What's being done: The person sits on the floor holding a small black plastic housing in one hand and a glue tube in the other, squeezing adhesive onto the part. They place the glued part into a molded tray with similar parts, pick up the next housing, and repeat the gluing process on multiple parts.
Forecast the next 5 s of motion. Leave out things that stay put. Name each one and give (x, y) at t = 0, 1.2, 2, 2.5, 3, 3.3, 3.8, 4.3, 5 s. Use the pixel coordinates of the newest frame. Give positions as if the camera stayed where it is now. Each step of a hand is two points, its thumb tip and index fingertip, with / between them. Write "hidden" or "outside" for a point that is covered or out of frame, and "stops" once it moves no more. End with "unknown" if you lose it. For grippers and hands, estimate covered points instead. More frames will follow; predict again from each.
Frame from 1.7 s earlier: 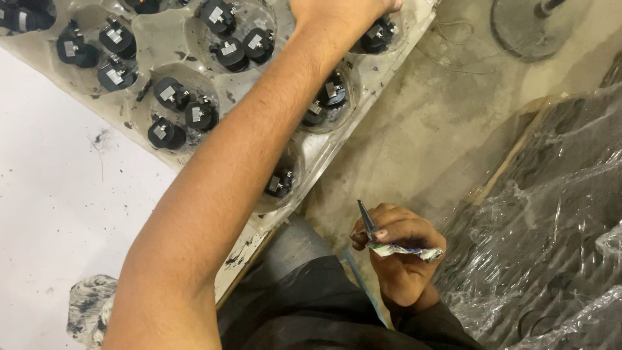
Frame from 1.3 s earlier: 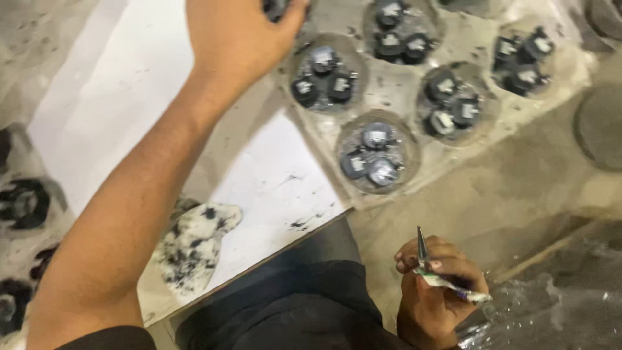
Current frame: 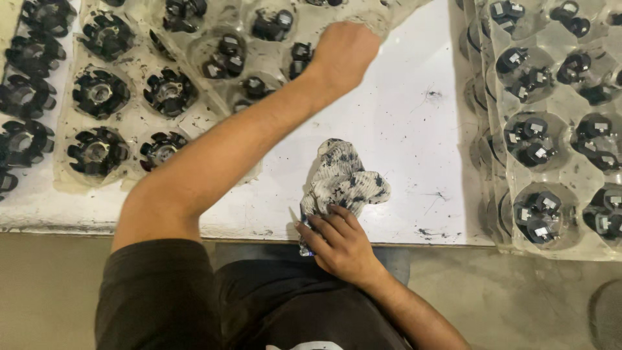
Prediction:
glue tube with nozzle: (305, 243) (430, 206) hidden hidden hidden hidden hidden (451, 115) (327, 103)
stained white rag: (342, 183) (368, 182) hidden hidden (551, 237) (506, 211) (478, 181) (321, 198) outside
partly filled clear molded tray: (282, 34) (300, 29) (308, 50) (331, 76) (342, 68) (355, 61) (365, 63) stops
left hand: (350, 55)/(357, 56) (237, 115)/(250, 103) (315, 165)/(320, 163) (361, 211)/(365, 204) (295, 131)/(258, 81) (302, 122)/(268, 79) (326, 149)/(294, 103) (309, 251)/(285, 198) outside
right hand: (315, 244)/(300, 224) (422, 196)/(428, 189) unknown

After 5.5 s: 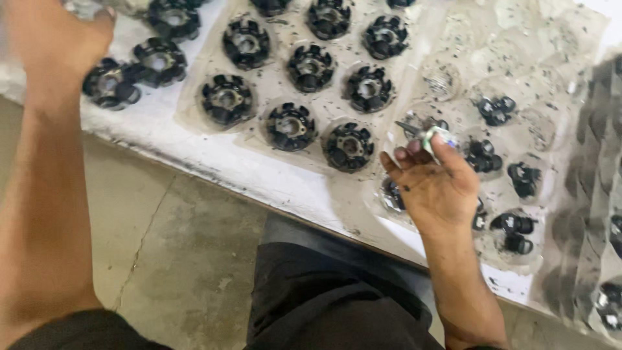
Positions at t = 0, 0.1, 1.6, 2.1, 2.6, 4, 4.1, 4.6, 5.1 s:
glue tube with nozzle: (437, 140) (430, 141) outside outside outside outside outside outside outside
small black plastic housing: hidden hidden hidden hidden outside (508, 292) (506, 293) (506, 298) (502, 297)
left hand: (123, 28)/outside (186, 64)/(151, 18) outside outside outside (493, 302)/(526, 280) (489, 303)/(524, 282) (491, 309)/(521, 285) (489, 310)/(516, 285)
right hand: (443, 142)/(431, 144) (434, 144)/(425, 145) outside outside outside (526, 347)/(518, 339) (528, 345)/(517, 338) (532, 346)/(523, 345) (528, 348)/(522, 345)

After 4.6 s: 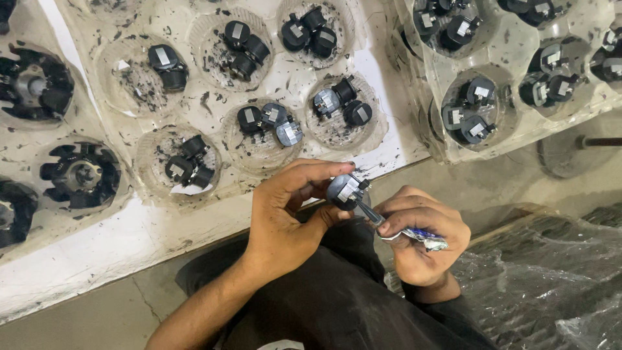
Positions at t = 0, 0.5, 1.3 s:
glue tube with nozzle: (408, 233) (406, 236) (423, 241)
small black plastic housing: (345, 192) (345, 191) (346, 205)
left hand: (343, 210)/(346, 171) (345, 210)/(346, 170) (336, 222)/(349, 187)
right hand: (386, 228)/(387, 224) (388, 228)/(386, 226) (404, 246)/(406, 228)

